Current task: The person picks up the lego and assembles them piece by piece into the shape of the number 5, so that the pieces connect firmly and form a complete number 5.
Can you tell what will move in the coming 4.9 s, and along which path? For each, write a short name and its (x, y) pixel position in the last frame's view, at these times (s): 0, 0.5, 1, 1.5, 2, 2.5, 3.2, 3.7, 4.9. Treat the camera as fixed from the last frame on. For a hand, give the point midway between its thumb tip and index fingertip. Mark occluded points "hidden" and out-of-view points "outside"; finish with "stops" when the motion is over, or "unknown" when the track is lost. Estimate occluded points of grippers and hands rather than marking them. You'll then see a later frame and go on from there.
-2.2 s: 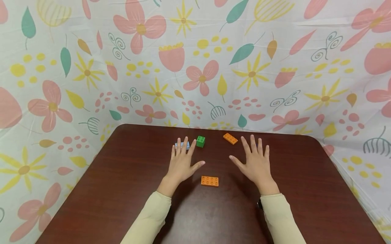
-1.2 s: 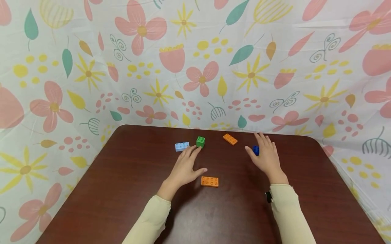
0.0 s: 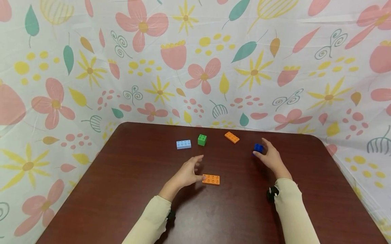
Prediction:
dark blue square brick: (258, 149) (259, 150) (258, 150) (256, 148) (253, 149) (247, 148) (235, 152) (230, 158) (219, 174)
left hand: (211, 166) (212, 172) (213, 176) (213, 178) stops
right hand: (265, 144) (267, 148) (267, 148) (265, 147) (263, 147) (257, 147) (245, 152) (240, 157) (229, 173)

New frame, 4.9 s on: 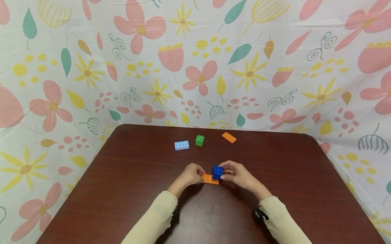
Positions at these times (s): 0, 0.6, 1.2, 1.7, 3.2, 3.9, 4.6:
left hand: (211, 179) (211, 179) (211, 179) (211, 179) (211, 176) (194, 147) (189, 144)

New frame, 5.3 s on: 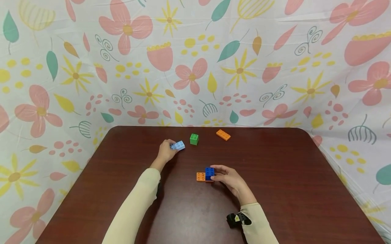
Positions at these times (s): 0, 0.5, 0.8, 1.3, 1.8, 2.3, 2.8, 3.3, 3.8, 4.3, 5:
light blue rectangular brick: (178, 146) (184, 149) (190, 152) (196, 158) (201, 164) (203, 167) (205, 169) stops
left hand: (183, 146) (189, 149) (196, 152) (203, 159) (208, 165) (211, 168) (213, 172) stops

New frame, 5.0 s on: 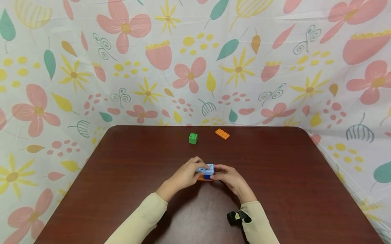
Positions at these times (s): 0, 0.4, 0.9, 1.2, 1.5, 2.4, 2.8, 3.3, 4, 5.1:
left hand: (213, 172) (213, 172) (211, 168) (211, 167) (205, 155) (196, 135) (199, 134) (199, 137) (197, 139) (195, 140)

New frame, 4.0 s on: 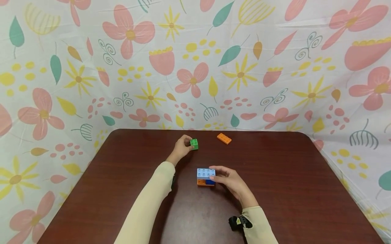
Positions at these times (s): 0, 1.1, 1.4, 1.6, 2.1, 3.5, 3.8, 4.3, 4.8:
green square brick: (194, 144) (192, 145) (192, 147) (192, 149) (194, 154) (199, 167) stops
left hand: (199, 143) (197, 144) (197, 146) (198, 148) (199, 153) (205, 165) stops

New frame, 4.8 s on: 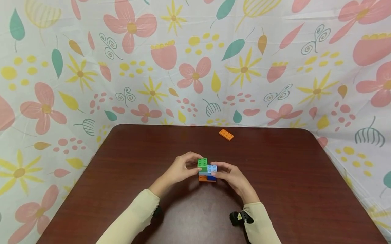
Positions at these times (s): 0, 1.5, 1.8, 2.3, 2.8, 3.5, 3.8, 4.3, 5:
right hand: (218, 168) (218, 168) (218, 169) (218, 169) (226, 160) (230, 133) (233, 129) (235, 130) (233, 134)

